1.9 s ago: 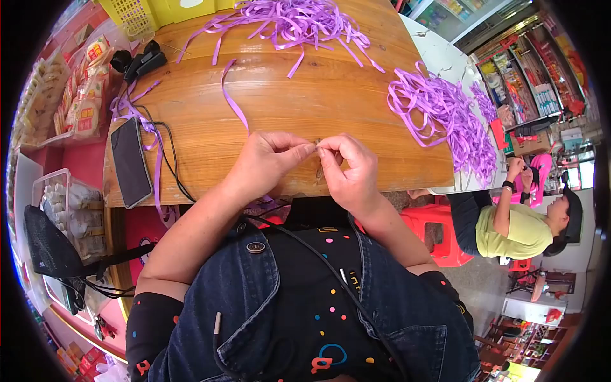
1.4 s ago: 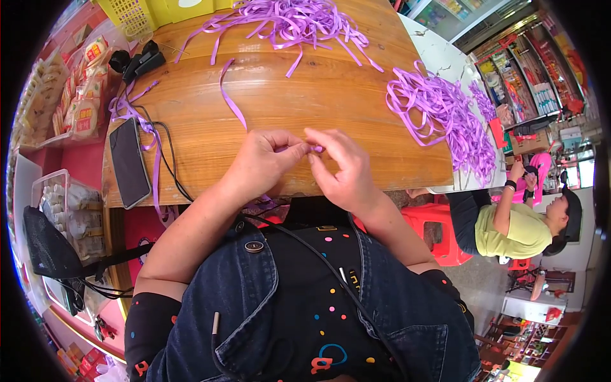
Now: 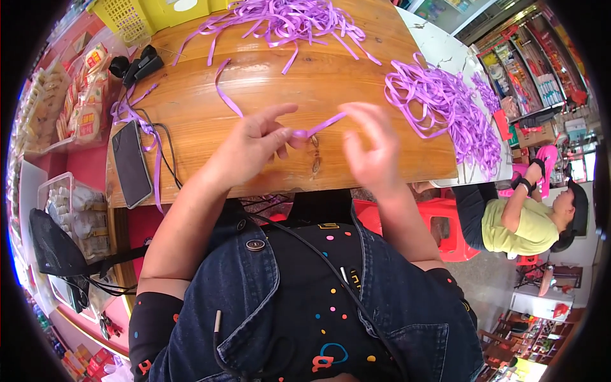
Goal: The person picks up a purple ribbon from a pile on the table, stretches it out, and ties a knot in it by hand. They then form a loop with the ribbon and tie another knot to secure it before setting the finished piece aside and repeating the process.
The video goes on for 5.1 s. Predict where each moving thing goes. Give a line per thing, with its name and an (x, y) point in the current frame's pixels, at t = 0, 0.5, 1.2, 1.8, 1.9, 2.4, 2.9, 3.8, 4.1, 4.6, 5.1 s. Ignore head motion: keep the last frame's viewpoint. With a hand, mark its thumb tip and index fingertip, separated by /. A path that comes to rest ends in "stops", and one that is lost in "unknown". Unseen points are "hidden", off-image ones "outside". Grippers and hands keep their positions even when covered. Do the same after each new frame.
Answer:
purple ribbon: (300, 136) (310, 154) (288, 134) (254, 76) (248, 81) (265, 78) (271, 116) (240, 120) (239, 119) (232, 125) (231, 125)
left hand: (291, 129)/(298, 108) (300, 150)/(303, 144) (270, 133)/(268, 139) (88, 87)/(90, 86) (60, 110)/(61, 110) (71, 108)/(75, 101) (76, 98)/(84, 87) (310, 141)/(310, 132) (310, 146)/(316, 150) (302, 146)/(303, 152) (311, 154)/(313, 161)
right hand: (355, 130)/(348, 108) (308, 157)/(307, 149) (326, 144)/(325, 137) (405, 112)/(402, 107) (409, 111)/(407, 107) (417, 108)/(416, 103) (415, 102)/(417, 96) (325, 149)/(328, 134) (322, 150)/(323, 139) (321, 156)/(323, 150) (321, 157)/(319, 148)

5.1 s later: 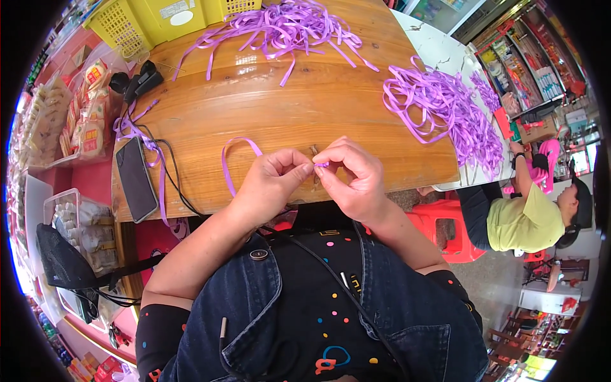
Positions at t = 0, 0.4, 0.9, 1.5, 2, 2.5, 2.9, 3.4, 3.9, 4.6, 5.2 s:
purple ribbon: (231, 141) (231, 142) (301, 170) (336, 171) (272, 93) (253, 100) (268, 132) (266, 99) (271, 98) (273, 103) (273, 134)
left hand: (310, 167)/(313, 173) (301, 157)/(304, 154) (282, 147)/(286, 137) (327, 193)/(320, 205) (139, 84)/(136, 102) (117, 99)/(123, 107) (124, 99)/(131, 91) (102, 121)/(105, 112) (95, 125)/(100, 117) (92, 122)/(98, 117) (100, 116)/(106, 106)
right hand: (321, 170)/(317, 161) (322, 164)/(323, 150) (331, 157)/(329, 147) (378, 117)/(375, 108) (429, 116)/(428, 114) (433, 118)/(432, 117) (430, 115)/(431, 112) (432, 119)/(434, 118) (434, 116)/(434, 116) stops

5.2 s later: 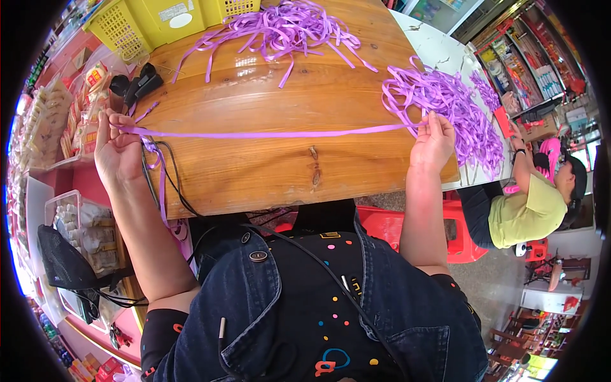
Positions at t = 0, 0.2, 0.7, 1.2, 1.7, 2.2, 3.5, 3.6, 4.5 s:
purple ribbon: (272, 136) (277, 147) (310, 144) (311, 148) (311, 148) (311, 150) (302, 145) (285, 146) (281, 146)
left hand: (101, 118)/(107, 108) (121, 104)/(130, 93) (298, 144)/(306, 137) (301, 153)/(312, 141) (304, 151)/(306, 145) (304, 152)/(305, 151) (308, 159)/(307, 163) (307, 162)/(308, 162) (305, 175)/(306, 175)
right hand: (434, 113)/(438, 116) (419, 109)/(422, 107) (325, 147)/(319, 136) (322, 154)/(317, 144) (323, 155)/(317, 148) (321, 156)/(315, 149) (323, 160)/(318, 151) (324, 162)/(318, 153) (318, 172)/(318, 170)

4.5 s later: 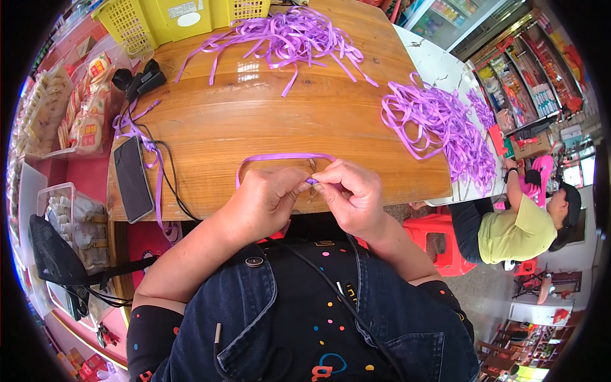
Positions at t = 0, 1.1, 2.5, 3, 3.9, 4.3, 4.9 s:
purple ribbon: (283, 156) (321, 155) (276, 155) stops
left hand: (304, 186)/(305, 185) (301, 152)/(300, 139) (304, 165)/(313, 175) (304, 170)/(315, 182) (304, 170)/(316, 176) stops
right hand: (317, 183)/(317, 181) (348, 161)/(344, 158) (308, 188)/(308, 168) (310, 187)/(309, 175) (311, 187)/(312, 169) stops

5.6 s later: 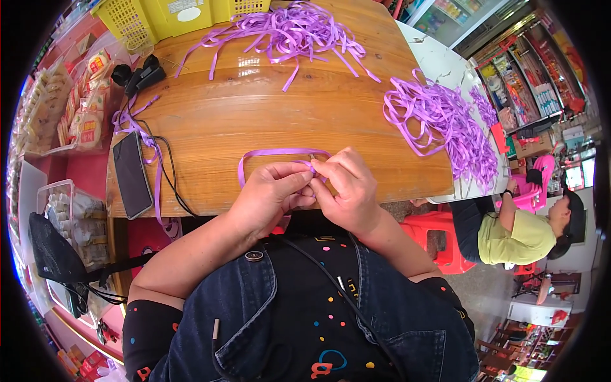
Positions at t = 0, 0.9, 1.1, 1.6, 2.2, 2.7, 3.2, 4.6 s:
left hand: (308, 174)/(318, 172) (304, 166)/(315, 172) (304, 167)/(316, 172) (306, 171)/(311, 173) (307, 177)/(310, 177) (303, 177)/(307, 186) (300, 182)/(303, 177) (301, 181)/(298, 187)
right hand: (315, 176)/(318, 166) (313, 176)/(314, 164) (313, 176)/(314, 164) (318, 176)/(314, 155) (319, 178)/(314, 170) (317, 181)/(310, 174) (312, 186)/(311, 175) (312, 189)/(316, 184)

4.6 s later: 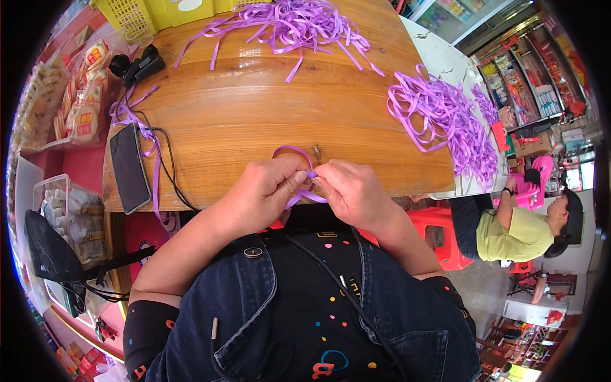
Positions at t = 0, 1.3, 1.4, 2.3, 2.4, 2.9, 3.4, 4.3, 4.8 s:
purple ribbon: (290, 147) (295, 156) (295, 156) (296, 156) (296, 155) (296, 156) (296, 161) (292, 166) (293, 167)
left hand: (306, 174)/(302, 180) (290, 206)/(297, 198) (290, 206)/(296, 199) (304, 192)/(299, 192) (304, 190)/(298, 191) (302, 200)/(300, 197) (307, 200)/(302, 201) (291, 213)/(300, 202) (294, 216)/(304, 204)
right hand: (316, 182)/(321, 177) (326, 207)/(336, 204) (325, 207)/(335, 204) (321, 195)/(328, 196) (321, 194)/(327, 196) (318, 203)/(328, 204) (321, 202)/(328, 204) (324, 211)/(334, 210) (320, 215)/(330, 213)

